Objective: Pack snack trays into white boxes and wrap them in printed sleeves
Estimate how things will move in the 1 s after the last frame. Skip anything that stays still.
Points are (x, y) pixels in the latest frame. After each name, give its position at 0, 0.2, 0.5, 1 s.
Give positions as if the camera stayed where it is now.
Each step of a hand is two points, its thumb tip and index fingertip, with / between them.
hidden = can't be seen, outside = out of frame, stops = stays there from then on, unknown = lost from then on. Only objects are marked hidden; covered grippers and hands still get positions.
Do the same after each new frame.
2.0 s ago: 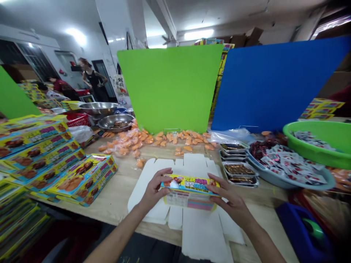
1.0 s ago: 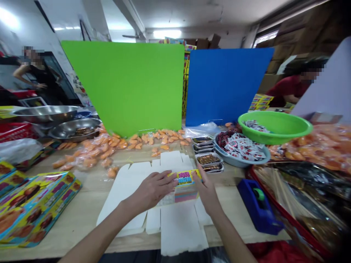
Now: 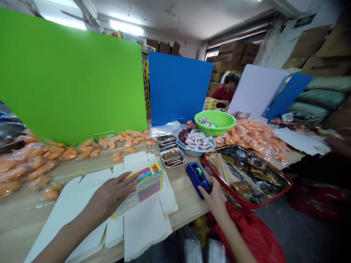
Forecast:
right hand: (204, 185)/(211, 176) (206, 180)/(208, 184) (206, 180)/(209, 185) (210, 192)/(212, 194)

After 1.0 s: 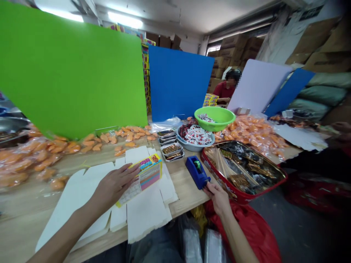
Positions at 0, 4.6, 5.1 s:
printed yellow and blue snack box: (141, 179) outside outside
printed snack box with white inside: (110, 203) (115, 223) (124, 216)
right hand: (208, 183)/(209, 185) (136, 176)/(136, 175) (140, 174)/(143, 170)

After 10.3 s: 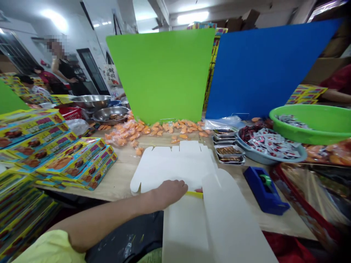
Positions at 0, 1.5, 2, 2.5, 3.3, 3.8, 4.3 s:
printed snack box with white inside: (200, 223) (190, 211) (167, 168) (170, 166) (181, 164) (181, 165) (184, 165)
wooden skewers in clear wrapper: hidden hidden (308, 179) (340, 175) (184, 168) (183, 171) (182, 171)
foil snack tray: (229, 151) (229, 151) (229, 151) (229, 151) (229, 151) (226, 151) (213, 159)
left hand: (179, 192)/(182, 191) (188, 190)/(194, 192) (163, 160)/(161, 161) (163, 162)/(162, 158) (165, 162)/(165, 156) (169, 165)/(168, 158) (189, 192)/(191, 177)

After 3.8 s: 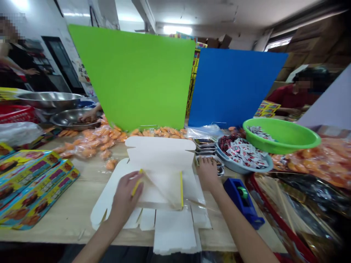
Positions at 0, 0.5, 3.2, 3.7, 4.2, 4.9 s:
printed snack box with white inside: (161, 178) (164, 178) (172, 174) stops
wooden skewers in clear wrapper: (161, 189) (161, 188) (157, 182) (157, 182) (157, 182) hidden
foil snack tray: (207, 162) (193, 176) hidden hidden (173, 192) (175, 194)
orange snacks in clear wrap: hidden hidden (114, 140) (99, 139) (98, 171) (152, 182)
left hand: (144, 184)/(144, 174) (166, 218)/(170, 195) (125, 146)/(125, 145) (104, 134)/(103, 139) (81, 165)/(92, 163) (159, 194)/(154, 177)
right hand: (200, 163)/(200, 157) (196, 200)/(185, 191) unknown

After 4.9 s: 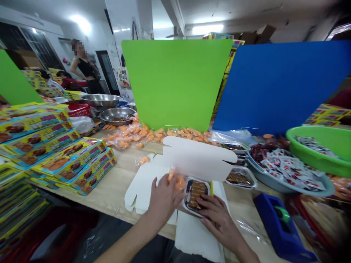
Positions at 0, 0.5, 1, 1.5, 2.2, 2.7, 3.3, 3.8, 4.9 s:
printed snack box with white inside: (192, 181) (192, 181) (189, 180) (189, 181) (191, 184) (189, 197) (186, 203) (184, 183) (184, 184)
foil snack tray: (197, 196) (197, 196) (197, 195) (190, 197) (191, 199) (191, 199) hidden hidden hidden
orange snacks in clear wrap: (177, 180) (193, 188) (182, 189) (182, 189) (182, 189) hidden hidden hidden hidden
left hand: (183, 192)/(178, 176) (188, 197)/(189, 178) (163, 159)/(154, 147) (169, 155)/(169, 155) (173, 171)/(174, 162) (166, 205)/(170, 178) (162, 199)/(174, 194) (166, 174)/(167, 178) (166, 173)/(167, 176)

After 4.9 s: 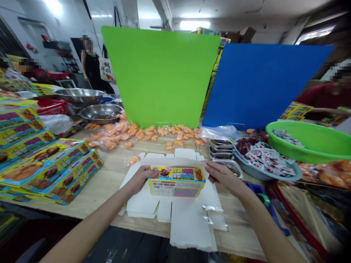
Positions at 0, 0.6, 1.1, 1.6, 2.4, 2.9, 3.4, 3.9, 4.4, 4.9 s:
printed snack box with white inside: (177, 181) (175, 182) (175, 182) (175, 182) (175, 183) (173, 182) (172, 181) (182, 181) (186, 178) (186, 180)
left hand: (159, 173)/(159, 175) (148, 165)/(140, 171) (148, 165)/(143, 177) (155, 172)/(158, 165) (159, 176)/(158, 171) (150, 191)/(159, 172) (149, 193)/(159, 182) (170, 188)/(183, 180) (177, 182)/(186, 173) (181, 182)/(188, 173)
right hand: (205, 167)/(198, 167) (197, 184)/(196, 169) (196, 183)/(196, 169) (195, 174)/(197, 174) (194, 178)/(188, 169) (193, 184)/(187, 172) (194, 184)/(188, 172) (194, 184)/(187, 171) (281, 216)/(281, 219) (286, 218)/(284, 226)

